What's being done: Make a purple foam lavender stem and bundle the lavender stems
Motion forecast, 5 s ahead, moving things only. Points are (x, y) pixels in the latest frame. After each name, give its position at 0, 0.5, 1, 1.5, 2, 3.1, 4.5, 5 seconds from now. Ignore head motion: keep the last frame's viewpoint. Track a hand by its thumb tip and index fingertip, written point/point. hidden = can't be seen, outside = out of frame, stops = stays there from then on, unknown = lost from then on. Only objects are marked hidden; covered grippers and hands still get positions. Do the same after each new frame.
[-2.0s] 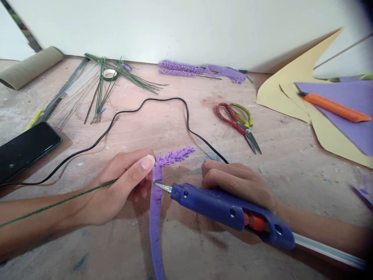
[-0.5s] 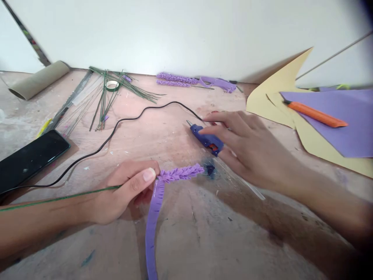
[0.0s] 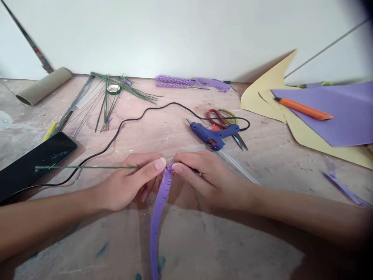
left hand: (164, 157)/(158, 185) (166, 161)/(163, 183) (167, 162)/(162, 184) (176, 184)/(171, 190) (175, 189)/(172, 194) (168, 165)/(167, 194) (167, 164)/(169, 189) (166, 164)/(169, 189)

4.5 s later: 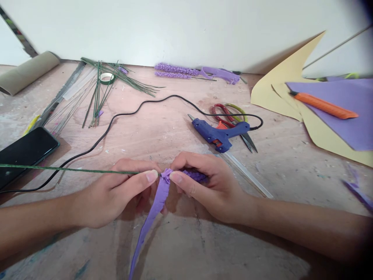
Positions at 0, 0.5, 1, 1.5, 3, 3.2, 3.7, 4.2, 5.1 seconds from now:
blue hot glue gun: (217, 135) (217, 135) (217, 135) (217, 135) (218, 137) (228, 137) (221, 184) (215, 183) (217, 186)
purple foam lavender on green wire stem with trailing strip: (165, 175) (164, 174) (164, 176) (166, 180) (158, 162) (154, 155) (155, 153) (155, 156) (155, 158)
left hand: (161, 171)/(162, 199) (160, 171)/(162, 199) (164, 188)/(156, 199) (166, 174)/(158, 200) (152, 159)/(158, 183) (148, 153)/(147, 177) (149, 149)/(150, 178) (147, 153)/(150, 180) (145, 155)/(151, 181)
right hand: (170, 173)/(176, 185) (170, 176)/(176, 182) (171, 176)/(176, 182) (171, 182)/(172, 189) (231, 137)/(214, 129) (226, 142)/(222, 132) (197, 177)/(198, 175) (196, 179)/(201, 177) (197, 180)/(204, 179)

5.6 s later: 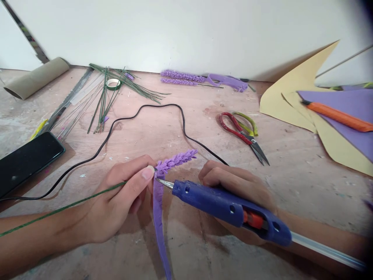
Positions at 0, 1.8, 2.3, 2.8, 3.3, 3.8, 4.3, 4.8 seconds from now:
blue hot glue gun: (226, 208) hidden (223, 142) stops
purple foam lavender on green wire stem with trailing strip: (159, 170) (156, 165) (167, 190) (169, 185) stops
left hand: (150, 165)/(155, 193) (148, 163)/(149, 195) (161, 181)/(150, 215) unknown

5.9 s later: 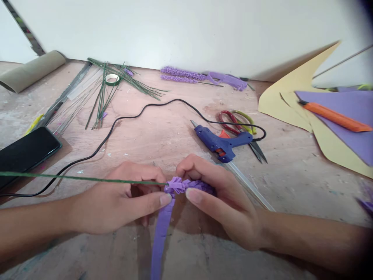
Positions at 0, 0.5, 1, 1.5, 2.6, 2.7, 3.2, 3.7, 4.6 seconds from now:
blue hot glue gun: (220, 142) (220, 142) (220, 142) (220, 142) (220, 142) (220, 142) (223, 142) (224, 156) (230, 201)
purple foam lavender on green wire stem with trailing strip: (170, 186) (170, 186) (169, 185) (169, 186) (162, 188) (163, 187) (163, 172) (160, 166) (161, 166)
left hand: (175, 197)/(164, 211) (173, 200)/(161, 212) (173, 198)/(165, 211) (172, 195)/(163, 205) (166, 187)/(147, 205) (165, 183)/(149, 204) (158, 170)/(153, 194) (156, 163)/(149, 189) (155, 164)/(158, 191)
right hand: (182, 186)/(181, 191) (180, 183)/(184, 195) (178, 186)/(184, 191) (177, 190)/(184, 196) (172, 193)/(171, 193) (174, 191)/(173, 194) (235, 142)/(217, 135) unknown

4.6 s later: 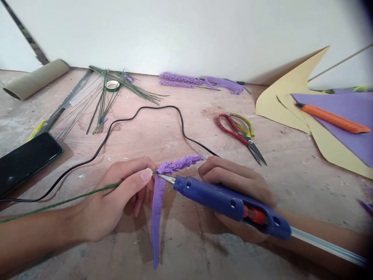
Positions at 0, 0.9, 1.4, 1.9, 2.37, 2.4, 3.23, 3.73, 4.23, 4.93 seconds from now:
blue hot glue gun: (227, 204) (229, 205) (228, 206) (227, 207) (225, 210) (225, 210) (224, 215) (231, 142) (227, 142) (227, 142)
purple foam lavender on green wire stem with trailing strip: (160, 170) (161, 170) (161, 170) (160, 168) (160, 168) (160, 168) (160, 172) (161, 172) (167, 193) (167, 185)
left hand: (154, 168)/(157, 194) (154, 167)/(157, 194) (154, 166)/(156, 192) (152, 166)/(155, 191) (151, 165)/(152, 192) (151, 165)/(153, 192) (151, 168)/(154, 193) (151, 169)/(154, 194) (160, 183)/(158, 212) (163, 175)/(164, 220)
right hand: (202, 198)/(207, 194) (205, 197)/(211, 199) (205, 200)/(211, 200) (204, 202)/(209, 200) (204, 203)/(212, 201) (205, 203)/(212, 201) (208, 210)/(216, 205) (239, 142)/(228, 135) (177, 190)/(172, 208) (176, 184)/(177, 198)

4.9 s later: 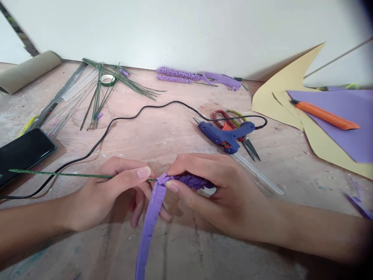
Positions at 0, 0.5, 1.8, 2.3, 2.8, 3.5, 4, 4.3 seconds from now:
left hand: (157, 170)/(158, 215) (160, 177)/(153, 205) (163, 179)/(159, 203) (162, 183)/(158, 210) (161, 180)/(157, 207) (162, 183)/(159, 211) (160, 180)/(153, 213) (164, 194)/(154, 216)
right hand: (170, 179)/(171, 193) (171, 182)/(173, 193) (169, 181)/(173, 186) (168, 180)/(170, 195) (166, 184)/(174, 191) (170, 177)/(173, 191) (176, 185)/(174, 188) (171, 177)/(177, 197)

